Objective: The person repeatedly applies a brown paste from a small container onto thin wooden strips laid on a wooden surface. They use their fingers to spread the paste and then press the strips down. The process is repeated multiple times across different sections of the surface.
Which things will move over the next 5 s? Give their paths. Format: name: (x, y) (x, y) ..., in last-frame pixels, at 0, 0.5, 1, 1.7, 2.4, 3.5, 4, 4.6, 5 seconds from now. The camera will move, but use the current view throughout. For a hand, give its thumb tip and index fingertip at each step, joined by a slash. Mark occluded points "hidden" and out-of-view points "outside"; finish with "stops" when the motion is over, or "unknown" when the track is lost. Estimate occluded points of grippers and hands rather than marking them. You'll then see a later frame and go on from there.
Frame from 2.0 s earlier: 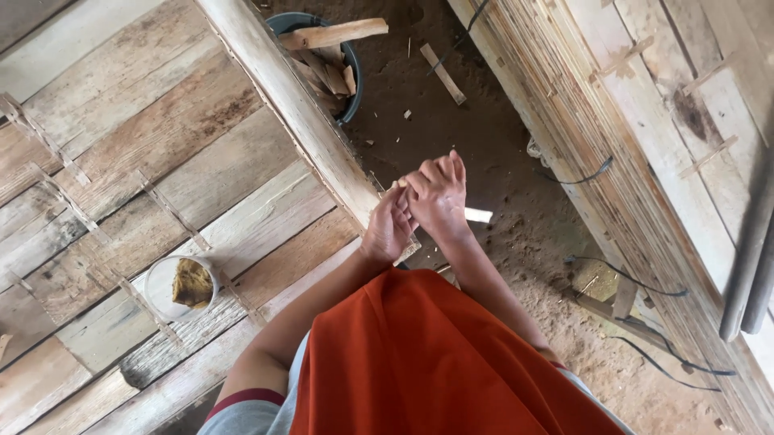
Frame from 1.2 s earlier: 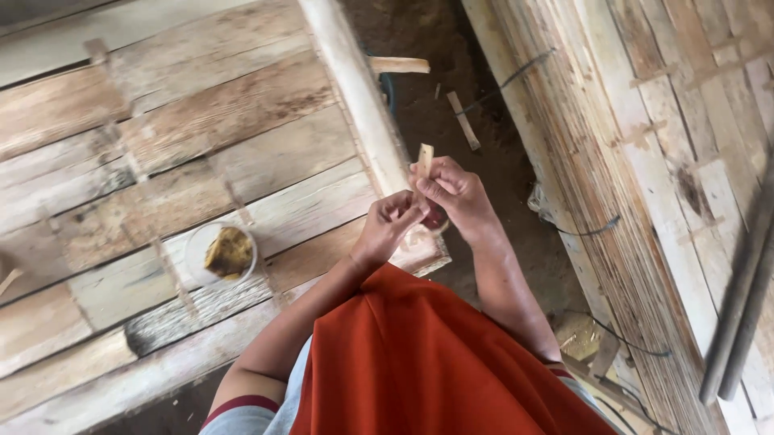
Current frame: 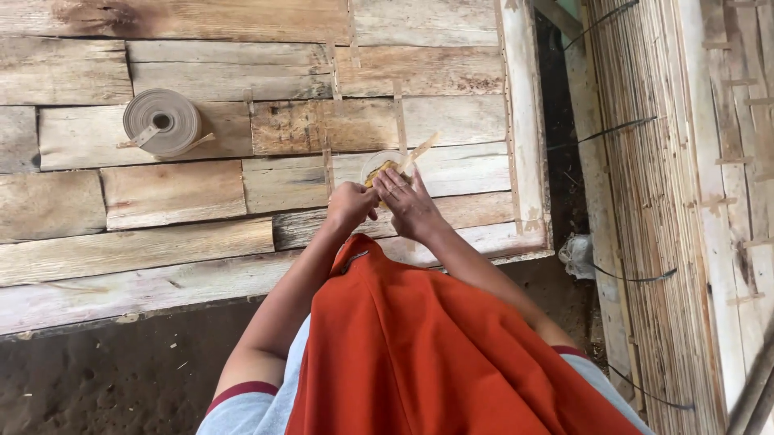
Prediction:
strip of brown perforated paper tape: (411, 157) (381, 188) (396, 182) (399, 175) (407, 178) (267, 157) (233, 155) (224, 141) (244, 134)
left hand: (376, 193)/(379, 207) (378, 200)/(384, 217) (393, 194)/(389, 212) (386, 222)/(397, 172) (380, 219)/(388, 173) (259, 169)/(267, 172) (231, 178)/(225, 156) (224, 123)/(220, 119) (247, 109)/(248, 106)
right hand: (399, 213)/(373, 181) (399, 213)/(375, 178) (393, 186)/(376, 191) (406, 185)/(407, 193) (420, 169)/(421, 179) (268, 199)/(264, 187) (248, 201)/(235, 186) (221, 156)/(223, 168) (233, 144)/(235, 154)

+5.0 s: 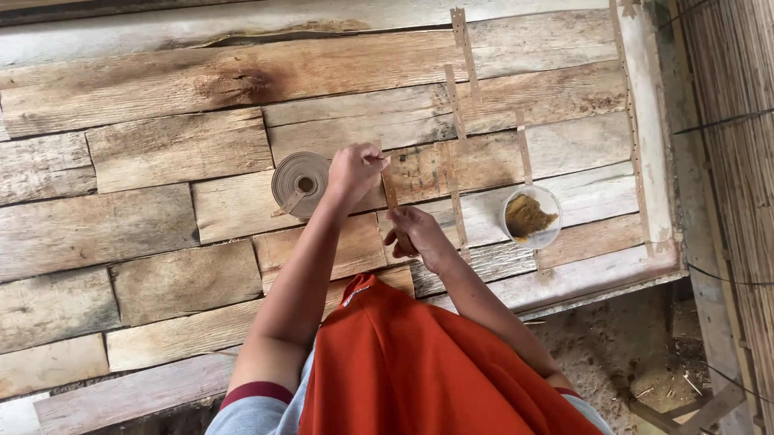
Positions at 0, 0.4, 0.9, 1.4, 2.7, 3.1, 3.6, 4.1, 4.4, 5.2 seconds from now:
strip of brown perforated paper tape: (391, 193) (388, 184) (383, 180) (386, 186) (382, 196) (383, 195) (384, 194) (386, 191) (385, 189) (381, 170)
left hand: (385, 165)/(384, 161) (376, 168)/(372, 164) (373, 159)/(372, 148) (374, 185)/(384, 161) (386, 185)/(382, 160) (391, 198)/(381, 159) (393, 212)/(382, 160) (389, 216)/(382, 160) (387, 213)/(382, 156) (392, 213)/(372, 152)
right hand: (393, 210)/(387, 216) (391, 202)/(384, 209) (387, 203)/(383, 209) (386, 202)/(382, 208) (387, 213)/(384, 227) (384, 214)/(382, 228) (387, 216)/(383, 227) (384, 213)/(379, 236) (398, 181)/(411, 166) (368, 142)/(407, 113)

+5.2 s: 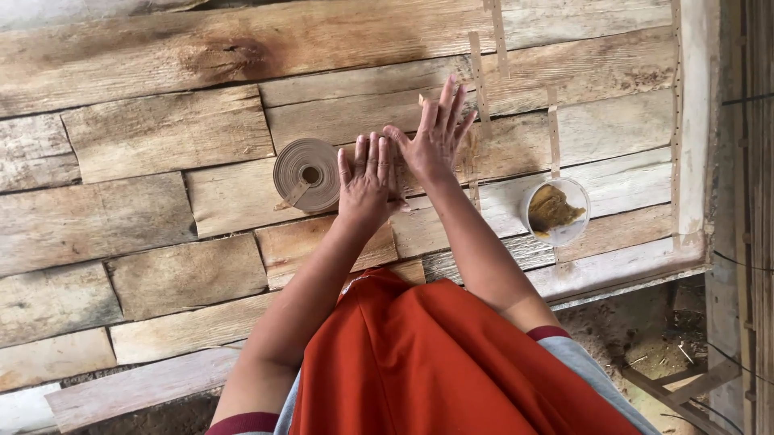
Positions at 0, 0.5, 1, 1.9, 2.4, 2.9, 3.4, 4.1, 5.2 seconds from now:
clear plastic tub with yellow-brown sponge: (556, 211) (556, 211) (556, 211) (556, 211) (556, 211) (556, 211) (556, 211) (556, 211) (474, 248)
strip of brown perforated paper tape: (423, 100) (422, 145) (424, 158) (431, 191) (429, 219) (415, 227) (397, 229) (393, 245) (483, 257)
left hand: (404, 206)/(384, 141) (402, 210)/(390, 144) (402, 212)/(392, 144) (406, 203)/(430, 181) (431, 221)/(427, 220) (406, 221)/(405, 217) (388, 201)/(385, 197) (379, 200)/(382, 200) (470, 216)/(470, 210)
right hand: (380, 129)/(424, 95) (393, 182)/(423, 151) (391, 193)/(423, 160) (421, 211)/(423, 197) (424, 237)/(418, 206) (426, 226)/(416, 210) (399, 253)/(399, 253) (391, 266)/(394, 279) (478, 293)/(474, 267)

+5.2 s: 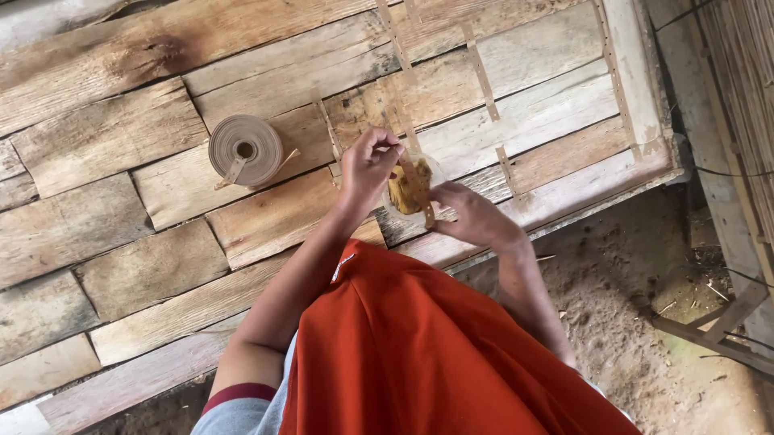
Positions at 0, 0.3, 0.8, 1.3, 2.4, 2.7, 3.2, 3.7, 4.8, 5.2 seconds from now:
clear plastic tub with yellow-brown sponge: (414, 185) (411, 186) (411, 186) (411, 186) (411, 186) (411, 186) (411, 186) (411, 186) (411, 186) (423, 165)
strip of brown perforated paper tape: (418, 187) (413, 191) (405, 180) (386, 143) (336, 186) (339, 186) (342, 190) (341, 194) (345, 202) (345, 203)
left hand: (396, 150)/(394, 143) (412, 164)/(413, 157) (404, 160)/(406, 156) (355, 122)/(364, 120) (320, 158)/(315, 156) (324, 156)/(321, 157) (320, 158)/(319, 147) (331, 172)/(324, 152) (344, 198)/(324, 151) (341, 201)/(319, 148)
right hand: (422, 224)/(414, 200) (419, 181)/(433, 136) (400, 183)/(399, 132) (402, 190)/(405, 131) (339, 210)/(337, 220) (341, 207)/(340, 220) (338, 207)/(338, 219) (340, 205)/(338, 217) (340, 214)/(349, 232) (347, 178)/(361, 165)

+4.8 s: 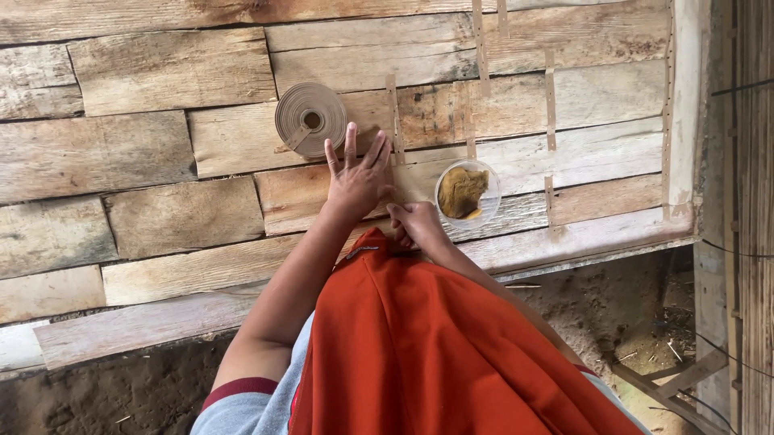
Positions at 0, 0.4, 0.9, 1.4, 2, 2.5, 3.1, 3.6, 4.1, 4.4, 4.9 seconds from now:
clear plastic tub with yellow-brown sponge: (467, 193) (483, 179) (484, 171) stops
left hand: (395, 192)/(389, 142) (391, 195)/(385, 138) (387, 196)/(376, 134) (388, 196)/(376, 136) (383, 201)/(395, 169) (393, 236)/(393, 177) (394, 236)/(398, 178) (396, 228)/(385, 171) (383, 216)/(384, 174) (368, 199)/(366, 166) (366, 194)/(364, 163)
right hand: (388, 207)/(392, 226) (407, 174)/(422, 165) (383, 158)/(411, 119) (374, 140)/(412, 108) (385, 191)/(403, 146) (392, 208)/(402, 161) (394, 219)/(399, 171) (393, 189)/(410, 155) (382, 157)/(405, 122) (394, 141)/(388, 115) (399, 141)/(394, 114)

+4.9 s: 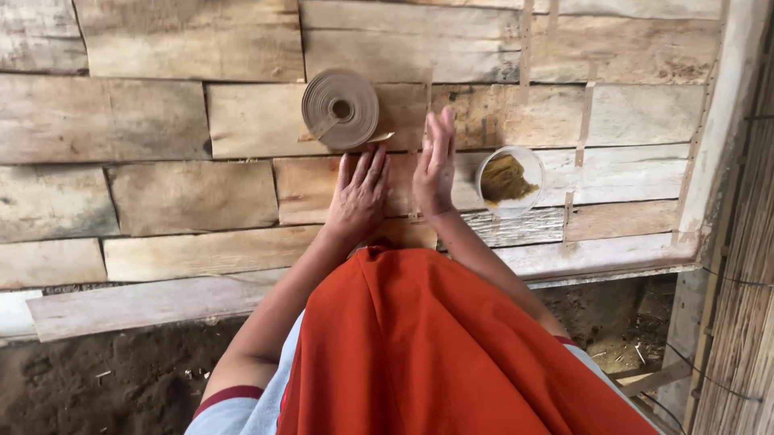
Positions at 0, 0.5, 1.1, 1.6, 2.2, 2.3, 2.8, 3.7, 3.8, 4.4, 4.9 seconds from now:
left hand: (388, 191)/(390, 160) (389, 194)/(389, 163) (388, 191)/(388, 158) (389, 193)/(388, 162) (403, 182)/(427, 143) (403, 175)/(431, 128) (401, 170)/(425, 118) (399, 166)/(424, 117) (400, 163)/(424, 115) (396, 157)/(428, 128) (314, 117)/(308, 112)
right hand: (431, 141)/(430, 113) (467, 119)/(481, 93) (421, 76)/(415, 53) (459, 72)/(461, 53) (428, 147)/(436, 131) (427, 146)/(437, 130) (429, 146)/(440, 127) (428, 144)/(440, 129) (427, 145)/(437, 129) (429, 134)/(438, 124) (372, 128)/(379, 102)

